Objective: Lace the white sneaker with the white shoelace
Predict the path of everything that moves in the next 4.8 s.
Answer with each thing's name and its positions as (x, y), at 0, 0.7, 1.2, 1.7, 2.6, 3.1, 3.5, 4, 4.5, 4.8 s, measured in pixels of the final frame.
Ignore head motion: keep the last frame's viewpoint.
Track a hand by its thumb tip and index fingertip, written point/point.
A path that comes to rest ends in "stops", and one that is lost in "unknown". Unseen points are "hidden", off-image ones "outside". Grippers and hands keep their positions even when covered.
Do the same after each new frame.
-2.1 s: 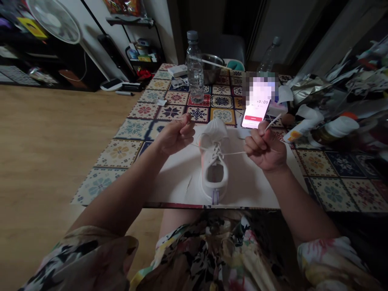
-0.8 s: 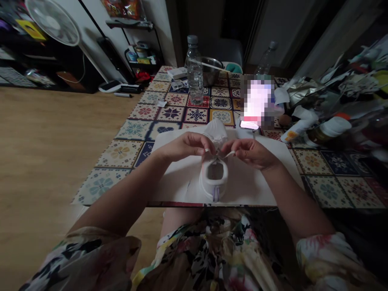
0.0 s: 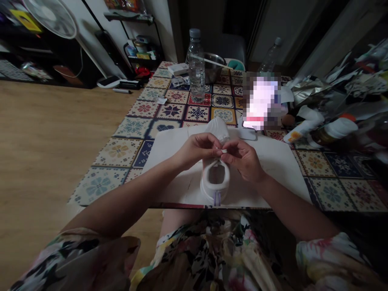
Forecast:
left hand: (225, 155)/(218, 150) (223, 157)/(215, 150) (224, 155)/(218, 151) (221, 147)/(210, 148) (219, 164)/(217, 159) (218, 165)/(217, 162) (216, 162)/(217, 160) (218, 162)/(211, 162) (192, 111)/(188, 127) (192, 112)/(186, 118)
right hand: (220, 157)/(224, 151) (221, 156)/(222, 153) (218, 158)/(221, 158) (222, 169)/(226, 171) (235, 175)/(236, 179) (224, 164)/(222, 162) (223, 165)/(226, 165) (223, 165)/(226, 166) (260, 129)/(256, 137) (279, 119)/(266, 128)

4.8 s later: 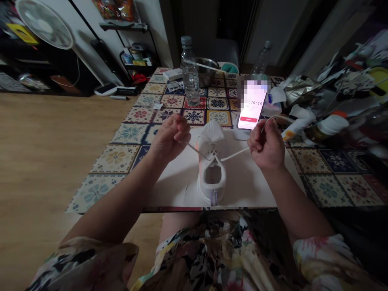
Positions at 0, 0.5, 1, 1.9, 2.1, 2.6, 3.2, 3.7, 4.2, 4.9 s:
white shoelace: (215, 158) (216, 160) (214, 157) (214, 155) (215, 149) (213, 157) (213, 156) (214, 160) (216, 153) (217, 157)
left hand: (185, 116)/(180, 122) (220, 158)/(212, 156) (223, 164)/(218, 160) (215, 145)/(207, 148) (192, 117)/(189, 127) (205, 147)/(206, 146) (206, 153)/(194, 164) (199, 162)/(194, 162) (214, 160)/(211, 158) (220, 162)/(212, 157)
right hand: (270, 120)/(258, 128) (218, 160)/(216, 163) (220, 154)/(222, 154) (225, 152)/(224, 154) (252, 131)/(247, 142) (241, 143)/(243, 149) (223, 160)/(233, 168) (233, 167)/(233, 167) (219, 155)/(218, 152) (218, 149)/(222, 151)

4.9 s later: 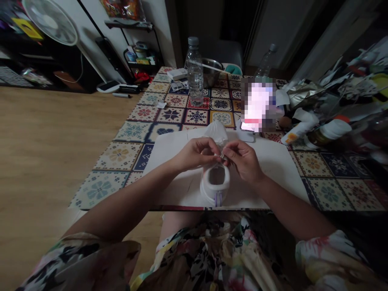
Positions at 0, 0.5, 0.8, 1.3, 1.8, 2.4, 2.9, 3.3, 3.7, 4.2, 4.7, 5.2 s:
white shoelace: (221, 157) (219, 157) (219, 159) (216, 158) (215, 159) (217, 161) (219, 168) (221, 167) (217, 161) (219, 157) (218, 156) (221, 161)
left hand: (224, 163)/(216, 157) (221, 159)/(216, 155) (223, 157)/(217, 157) (224, 156)/(215, 159) (214, 148)/(209, 149) (214, 156)/(209, 154) (214, 167)/(214, 162) (215, 167)/(212, 164) (217, 169)/(211, 168) (188, 130)/(184, 136) (224, 159)/(225, 148) (227, 159)/(220, 150)
right hand: (223, 149)/(226, 151) (220, 156)/(221, 158) (219, 160)/(222, 155) (220, 162)/(212, 163) (222, 171)/(222, 176) (221, 166)/(221, 167) (252, 185)/(250, 195) (222, 169)/(228, 168) (221, 170)/(223, 169) (264, 123)/(251, 134) (223, 160)/(217, 160) (220, 163)/(216, 156)

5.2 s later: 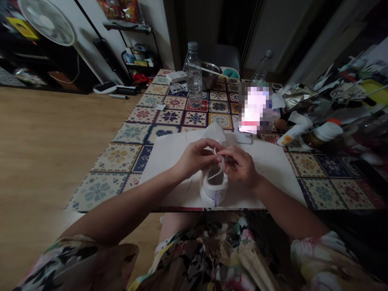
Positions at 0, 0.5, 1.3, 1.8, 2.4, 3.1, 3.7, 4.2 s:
white shoelace: (219, 162) (221, 158) (219, 150) (220, 156) (218, 151) (216, 157) (218, 162) (219, 159)
left hand: (226, 160)/(219, 152) (220, 157)/(218, 158) (220, 164)/(220, 166) (218, 151)/(211, 151) (194, 127)/(188, 118) (198, 165)/(200, 167) (202, 168)/(198, 167) (215, 159)/(212, 159)
right hand: (219, 164)/(215, 158) (224, 151)/(231, 153) (220, 152)/(226, 160) (224, 159)/(225, 161) (255, 141)/(255, 152) (233, 163)/(244, 167) (235, 172)/(236, 172) (229, 156)/(226, 156)

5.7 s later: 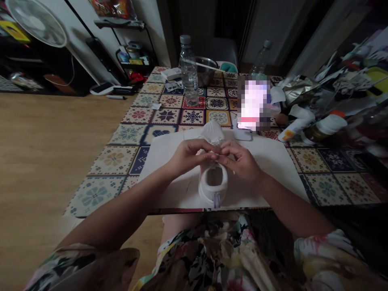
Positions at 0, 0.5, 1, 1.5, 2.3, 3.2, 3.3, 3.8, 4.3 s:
white shoelace: (216, 158) (215, 159) (213, 159) (215, 161) (215, 166) (215, 156) (214, 151) (214, 157) (219, 158)
left hand: (219, 158)/(216, 156) (220, 155)/(211, 159) (210, 146)/(206, 150) (209, 149)/(207, 150) (214, 168)/(211, 164) (206, 149)/(194, 157) (196, 140)/(185, 149) (212, 159)/(210, 156) (222, 157)/(214, 156)
right hand: (217, 157)/(218, 161) (219, 160)/(215, 160) (215, 178)/(218, 182) (226, 153)/(223, 152) (220, 160)/(222, 157) (231, 155)/(231, 162) (245, 142)/(241, 152) (238, 139)/(237, 143) (217, 160)/(216, 161)

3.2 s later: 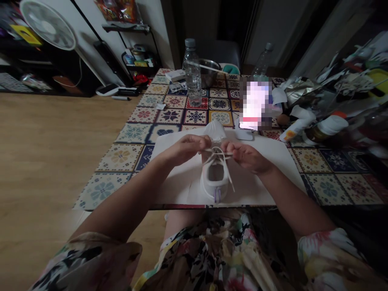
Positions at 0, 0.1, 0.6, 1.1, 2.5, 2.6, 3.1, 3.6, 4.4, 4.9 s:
left hand: (209, 146)/(197, 154) (200, 137)/(189, 146) (215, 156)/(212, 154) (224, 154)/(216, 153) (222, 155)/(222, 152) (222, 154)/(222, 154) (223, 151)/(219, 153) (210, 131)/(206, 139) (209, 150)/(204, 156) (202, 164)/(197, 167)
right hand: (233, 152)/(232, 160) (246, 140)/(243, 150) (240, 137)/(239, 141) (220, 158)/(219, 158) (220, 155)/(217, 158) (222, 155)/(218, 159) (224, 154)/(218, 153) (232, 152)/(232, 154) (237, 162)/(242, 169) (228, 166)/(230, 169)

